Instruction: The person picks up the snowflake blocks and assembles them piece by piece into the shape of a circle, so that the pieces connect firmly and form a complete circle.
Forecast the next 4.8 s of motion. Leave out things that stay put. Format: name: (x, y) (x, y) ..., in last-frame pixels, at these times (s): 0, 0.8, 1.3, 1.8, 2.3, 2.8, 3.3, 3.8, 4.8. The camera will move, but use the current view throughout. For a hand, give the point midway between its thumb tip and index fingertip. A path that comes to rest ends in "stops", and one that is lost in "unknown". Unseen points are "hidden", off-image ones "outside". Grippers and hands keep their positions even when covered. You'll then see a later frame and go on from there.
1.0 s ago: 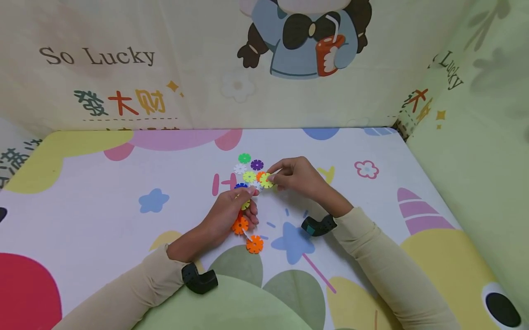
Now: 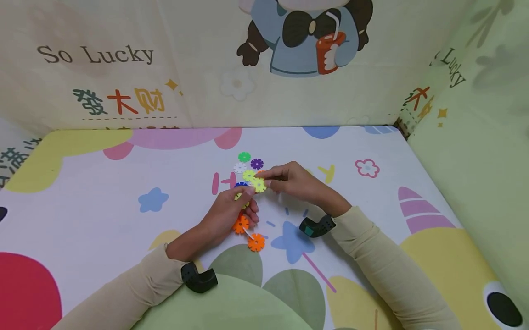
yellow snowflake block: (259, 185) (258, 188) (258, 189) (254, 189) (250, 192) stops

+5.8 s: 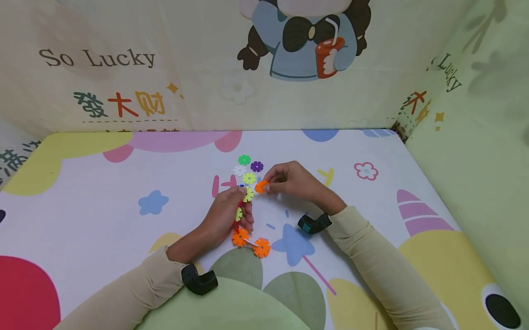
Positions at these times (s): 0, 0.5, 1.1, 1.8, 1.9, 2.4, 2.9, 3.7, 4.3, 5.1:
yellow snowflake block: (248, 194) (248, 195) (248, 195) (246, 197) (246, 197) (246, 199) (245, 201) (243, 205) stops
orange snowflake block: (262, 186) (260, 189) (257, 190) (255, 192) (255, 193) (253, 194) (252, 193) (251, 196) (245, 195) (246, 194)
right hand: (265, 187) (263, 190) (260, 191) (257, 195) (258, 196) (256, 198) (254, 196) (259, 188) stops

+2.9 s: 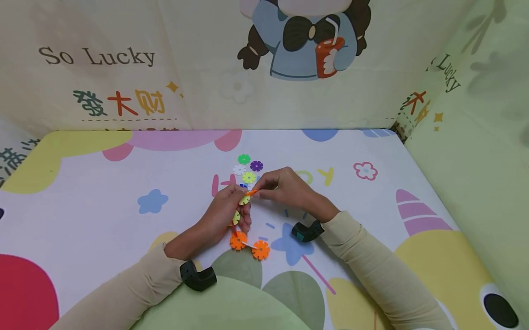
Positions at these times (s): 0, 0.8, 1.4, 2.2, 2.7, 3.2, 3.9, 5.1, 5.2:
right hand: (253, 196) (258, 187) (252, 188) (255, 187) (259, 181) (256, 178) (255, 180) (252, 185) (252, 185)

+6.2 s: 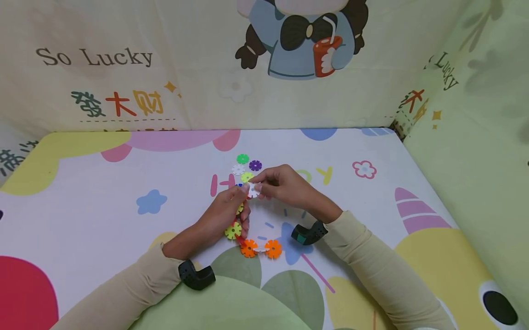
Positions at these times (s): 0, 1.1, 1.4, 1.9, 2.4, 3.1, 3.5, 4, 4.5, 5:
white snowflake block: (253, 190) (248, 191) (245, 192) (242, 188) (246, 191) stops
purple snowflake block: (255, 165) (255, 165) (255, 165) (255, 165) (255, 165) (253, 165) (256, 165) (259, 170) (265, 168) (266, 175)
left hand: (248, 198) (247, 194) (242, 193) (240, 190) (245, 189) (247, 191) (247, 191) (248, 192) (247, 191) (244, 188)
right hand: (252, 187) (257, 177) (259, 173) (263, 164) (257, 162) (254, 164) (254, 166) (259, 170) (266, 167) (269, 175)

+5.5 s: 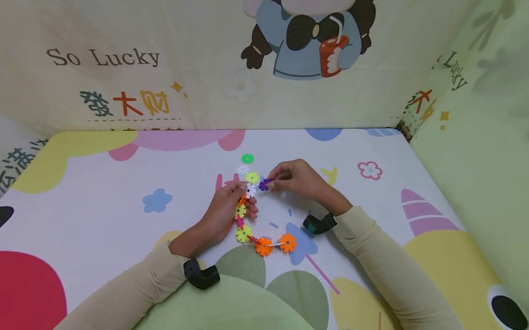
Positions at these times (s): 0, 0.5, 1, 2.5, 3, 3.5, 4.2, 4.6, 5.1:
yellow snowflake block: (241, 211) (241, 211) (241, 212) (238, 214) (237, 214) (237, 219) stops
orange snowflake block: (243, 200) (244, 200) (243, 201) (242, 203) (241, 202) (237, 208) stops
white snowflake block: (250, 190) (252, 191) (252, 192) (250, 194) (247, 191) (239, 197) stops
purple snowflake block: (264, 184) (263, 185) (261, 188) (255, 188) (254, 187) (248, 188) stops
right hand: (268, 185) (267, 185) (263, 192) (259, 190) (265, 185) (267, 178) (255, 173) (250, 177) (255, 177)

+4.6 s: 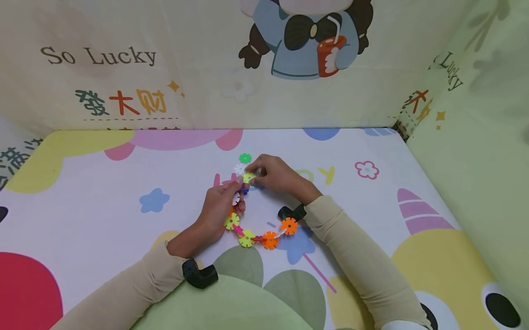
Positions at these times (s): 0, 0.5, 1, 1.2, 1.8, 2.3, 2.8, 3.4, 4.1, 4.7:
yellow snowflake block: (250, 177) (256, 177) (261, 179) (258, 178) (254, 182) stops
right hand: (247, 177) (253, 177) (262, 176) (259, 175) (256, 177) (254, 177) (254, 178) stops

